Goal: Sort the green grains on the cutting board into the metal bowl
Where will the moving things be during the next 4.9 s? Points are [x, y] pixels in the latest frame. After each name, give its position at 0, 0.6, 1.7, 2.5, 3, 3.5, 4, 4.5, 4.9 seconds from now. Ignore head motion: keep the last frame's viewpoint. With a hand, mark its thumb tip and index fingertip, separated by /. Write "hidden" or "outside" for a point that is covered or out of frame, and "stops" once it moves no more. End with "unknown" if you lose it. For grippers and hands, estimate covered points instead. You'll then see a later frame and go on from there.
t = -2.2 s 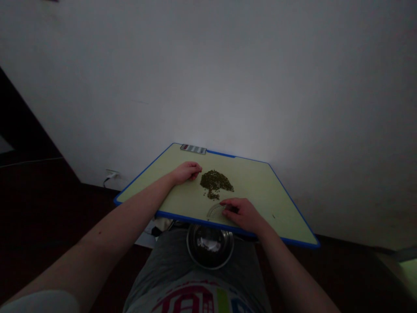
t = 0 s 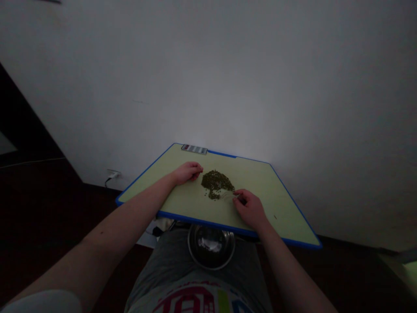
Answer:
clear plastic protractor scraper: [227, 195] [228, 196] [224, 198] [218, 205] [214, 205] [214, 208] [214, 211] [216, 213] [216, 214]
right hand: [235, 199]/[234, 195] [235, 199]/[234, 196] [233, 203]/[231, 199] [227, 205]/[223, 198] [223, 204]/[217, 196] [222, 207]/[216, 198] [223, 210]/[216, 201] [225, 216]/[220, 208] [226, 217]/[221, 210]

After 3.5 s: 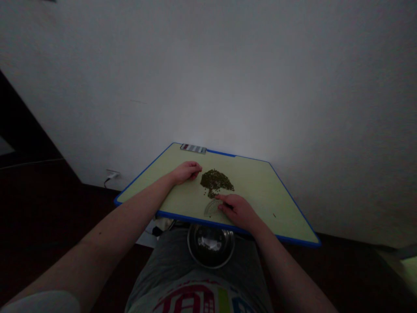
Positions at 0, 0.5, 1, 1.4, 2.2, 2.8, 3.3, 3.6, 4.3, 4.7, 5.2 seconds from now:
clear plastic protractor scraper: [212, 207] [213, 210] [215, 212] [215, 213] [232, 192] [227, 195] [228, 194] [228, 193] [226, 194] stops
right hand: [220, 206]/[214, 197] [222, 209]/[215, 200] [224, 215]/[219, 207] [224, 216]/[220, 209] [238, 194]/[239, 192] [235, 199]/[234, 198] [235, 199]/[234, 197] [235, 198]/[235, 196] [234, 198]/[233, 196] [234, 199]/[232, 197] [233, 202]/[231, 199]

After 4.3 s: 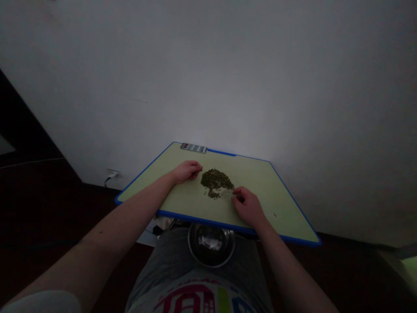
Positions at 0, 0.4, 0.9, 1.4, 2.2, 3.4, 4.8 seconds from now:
clear plastic protractor scraper: [227, 193] [226, 194] [226, 196] [224, 198] [222, 205] [213, 210] [210, 213]
right hand: [235, 198]/[234, 195] [234, 199]/[233, 196] [234, 201]/[232, 198] [232, 201]/[230, 198] [231, 208]/[229, 205] [223, 209]/[218, 202] [219, 211]/[214, 204]

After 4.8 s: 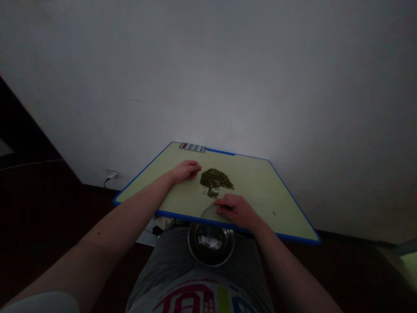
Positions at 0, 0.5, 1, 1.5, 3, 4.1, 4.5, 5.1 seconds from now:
clear plastic protractor scraper: [209, 212] [211, 210] [217, 197] [213, 205] [217, 211] [225, 193] [222, 196] [216, 203]
right hand: [218, 210]/[213, 204] [220, 209]/[215, 203] [224, 199]/[220, 192] [223, 206]/[217, 198] [226, 213]/[221, 207] [233, 198]/[232, 196] [231, 200]/[229, 196] [225, 204]/[220, 197]

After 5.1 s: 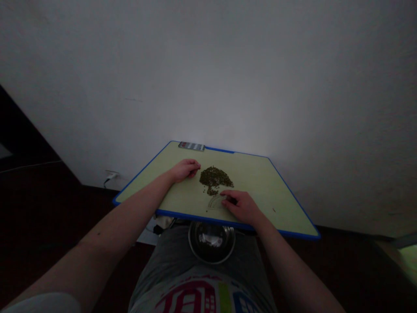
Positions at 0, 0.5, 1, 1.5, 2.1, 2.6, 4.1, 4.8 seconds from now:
clear plastic protractor scraper: [215, 201] [211, 204] [214, 208] [215, 209] [216, 209] [216, 209] [204, 191] [206, 202]
right hand: [224, 201]/[220, 195] [220, 203]/[214, 196] [223, 207]/[217, 200] [225, 208]/[218, 203] [225, 209]/[219, 203] [225, 209]/[220, 203] [213, 193]/[209, 189] [213, 202]/[209, 198]

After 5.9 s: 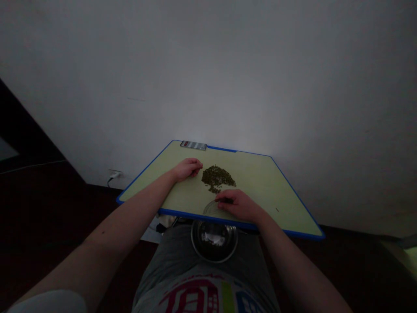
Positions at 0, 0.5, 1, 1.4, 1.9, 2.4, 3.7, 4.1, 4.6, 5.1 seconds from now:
clear plastic protractor scraper: [211, 208] [229, 184] [227, 189] [227, 190] [227, 191] [225, 191] [220, 207] [221, 208] [221, 208] [228, 187]
right hand: [220, 206]/[214, 201] [238, 188]/[236, 183] [237, 193]/[234, 189] [236, 194]/[234, 191] [236, 194]/[234, 191] [234, 195]/[232, 191] [229, 207]/[223, 200] [229, 207]/[224, 201] [229, 208]/[224, 202] [236, 191]/[232, 185]

